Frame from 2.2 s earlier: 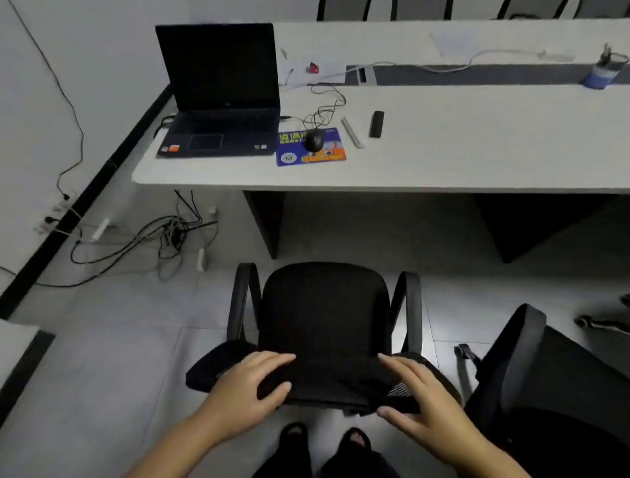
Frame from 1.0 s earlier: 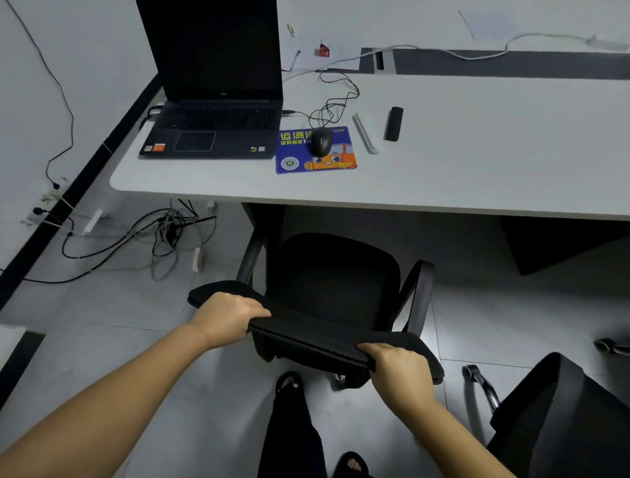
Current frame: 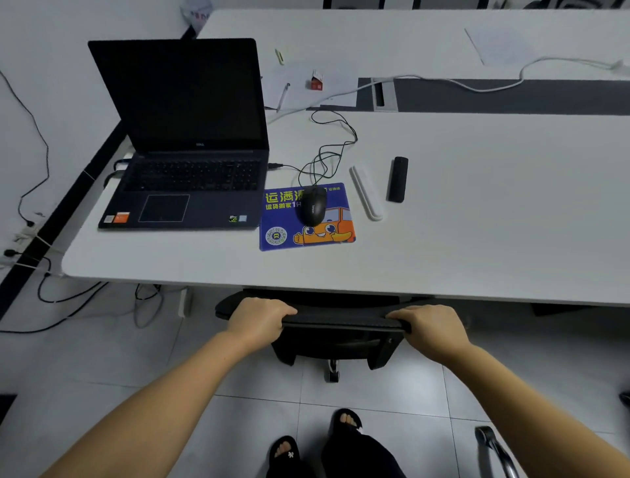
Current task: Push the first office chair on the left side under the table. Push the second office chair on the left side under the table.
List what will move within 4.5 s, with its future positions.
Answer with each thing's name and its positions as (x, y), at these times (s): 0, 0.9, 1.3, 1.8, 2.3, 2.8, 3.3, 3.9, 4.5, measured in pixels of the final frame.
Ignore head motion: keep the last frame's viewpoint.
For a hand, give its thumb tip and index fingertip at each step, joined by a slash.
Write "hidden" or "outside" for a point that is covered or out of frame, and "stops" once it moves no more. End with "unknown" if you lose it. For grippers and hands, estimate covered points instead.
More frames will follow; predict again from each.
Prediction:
black mesh office chair: (332, 325) (353, 336) stops
black mesh office chair: (495, 449) (495, 449) (495, 449) (495, 449) (495, 449) (495, 449) outside outside outside
left hand: (281, 316)/(299, 302) (282, 370)/(305, 325) outside outside unknown
right hand: (404, 328)/(387, 318) (396, 397)/(411, 344) outside unknown

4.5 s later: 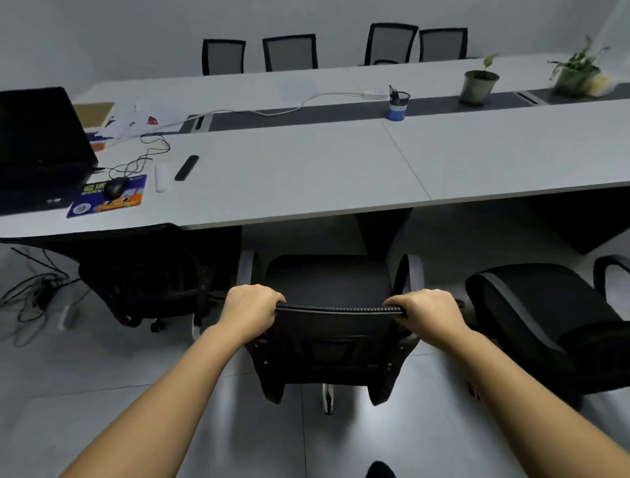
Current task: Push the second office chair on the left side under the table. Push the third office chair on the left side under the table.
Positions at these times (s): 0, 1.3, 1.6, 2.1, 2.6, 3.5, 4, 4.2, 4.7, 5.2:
black mesh office chair: (330, 325) (325, 246) (322, 243) (373, 236) stops
left hand: (276, 300)/(286, 299) (283, 191)/(292, 196) (290, 198)/(296, 186) (369, 198)/(369, 177) (403, 240)/(422, 215) outside outside outside outside outside
right hand: (389, 309)/(380, 300) (362, 183)/(361, 187) (365, 185)/(358, 175) (456, 202)/(456, 180) (525, 268)/(542, 251) outside outside outside outside outside

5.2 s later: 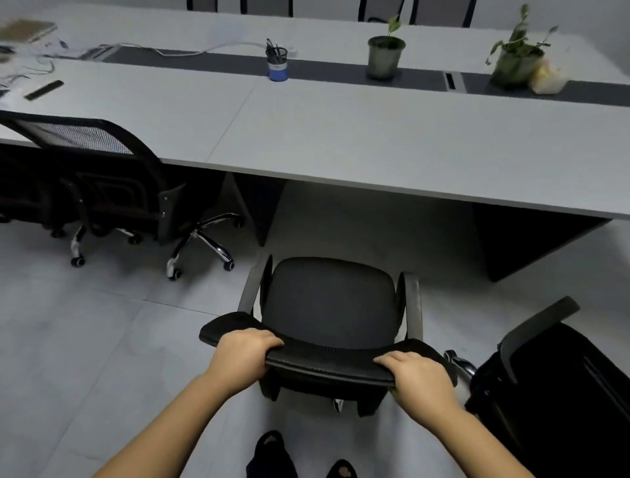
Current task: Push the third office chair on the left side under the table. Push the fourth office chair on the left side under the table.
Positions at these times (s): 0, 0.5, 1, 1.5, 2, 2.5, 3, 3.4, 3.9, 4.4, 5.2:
black mesh office chair: (330, 335) (327, 291) (319, 255) (315, 241) (312, 242) (317, 228) stops
black mesh office chair: (561, 399) (561, 399) (561, 399) (561, 399) (561, 399) (561, 399) (561, 399) (561, 399) (561, 399) (561, 399) outside
left hand: (262, 379)/(280, 357) (275, 277)/(289, 271) (263, 207)/(280, 206) (266, 176)/(283, 176) (268, 176)/(283, 177) (265, 155)/(273, 142) (222, 194)/(232, 164) (276, 219)/(298, 195) (458, 443)/(515, 438) outside (584, 441)/outside
right hand: (395, 423)/(376, 383) (376, 294)/(360, 283) (350, 223)/(338, 215) (349, 185)/(335, 184) (346, 187)/(337, 181) (327, 163)/(330, 142) (307, 198)/(334, 189) (383, 306)/(412, 283) outside outside outside

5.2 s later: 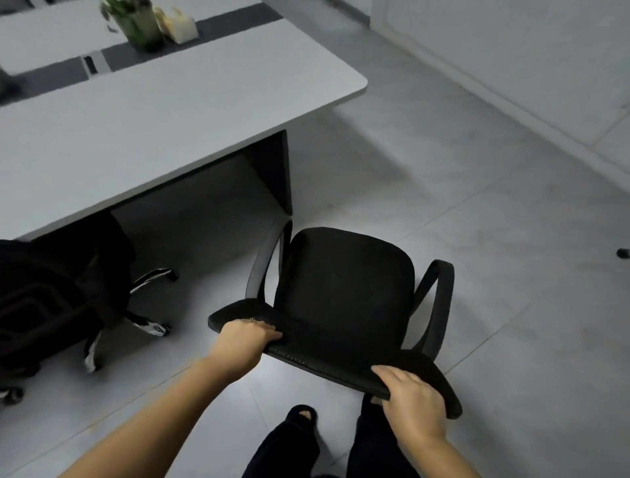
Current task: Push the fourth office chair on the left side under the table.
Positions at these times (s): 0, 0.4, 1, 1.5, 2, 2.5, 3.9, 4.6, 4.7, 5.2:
black mesh office chair: (343, 310) (331, 296) (257, 272) (218, 249) (214, 222) (220, 206) (206, 197) stops
left hand: (242, 370)/(276, 354) (283, 393)/(305, 359) (203, 308)/(216, 291) (142, 256)/(162, 241) (148, 217)/(163, 205) (157, 189)/(167, 183) (144, 142)/(147, 123) (289, 106)/(296, 90) (326, 99)/(331, 84) (407, 57)/(410, 44)
right hand: (379, 430)/(369, 388) (422, 357)/(389, 332) (319, 282)/(295, 270) (264, 240)/(241, 230) (244, 185)/(226, 181) (239, 159)/(222, 159) (242, 143)/(242, 116) (387, 129)/(399, 105) (421, 117)/(433, 95) (476, 78)/(488, 56)

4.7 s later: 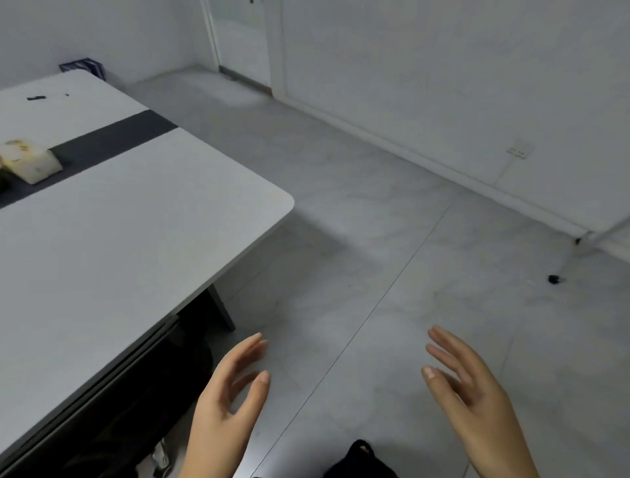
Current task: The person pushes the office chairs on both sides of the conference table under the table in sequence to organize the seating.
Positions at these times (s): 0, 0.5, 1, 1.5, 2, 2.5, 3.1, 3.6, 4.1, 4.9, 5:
left hand: (270, 386)/(270, 343) (359, 234)/(357, 212) (338, 129)/(335, 118) (329, 79)/(323, 67) (263, 38)/(255, 30) (209, 21)/(202, 15) (137, 6)/(128, 0) outside outside outside outside
right hand: (426, 380)/(429, 332) (445, 240)/(452, 214) (408, 117)/(410, 110) (371, 67)/(366, 54) (296, 36)/(291, 25) (237, 20)/(231, 13) (161, 7)/outside outside outside outside outside

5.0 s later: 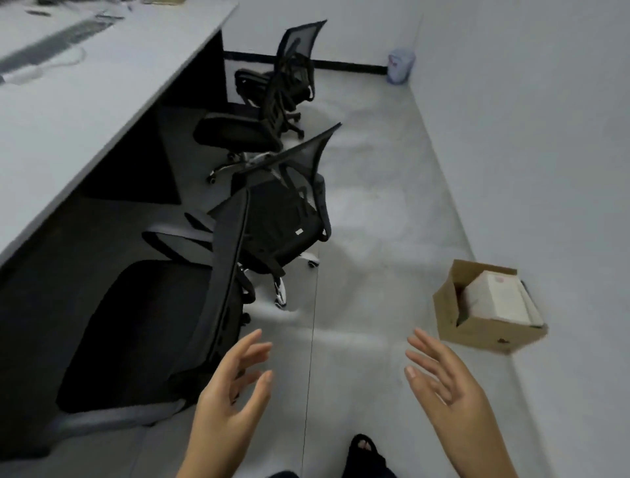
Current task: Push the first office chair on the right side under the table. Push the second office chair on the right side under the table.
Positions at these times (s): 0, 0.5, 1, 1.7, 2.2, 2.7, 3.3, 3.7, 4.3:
black mesh office chair: (162, 320) (162, 320) (162, 320) (178, 314) (130, 311) (93, 329) (87, 336) (82, 333) (54, 335)
left hand: (275, 377)/(273, 337) (227, 285)/(210, 252) (202, 276)/(178, 255) (211, 325)/(196, 299) (76, 315)/(79, 296) outside outside outside outside
right hand: (408, 375)/(412, 331) (304, 225)/(294, 202) (233, 210)/(208, 192) (244, 229)/(221, 238) (143, 227)/(125, 241) (57, 230)/(37, 249) (30, 226)/(16, 244) (26, 228)/outside (106, 170)/(91, 152)

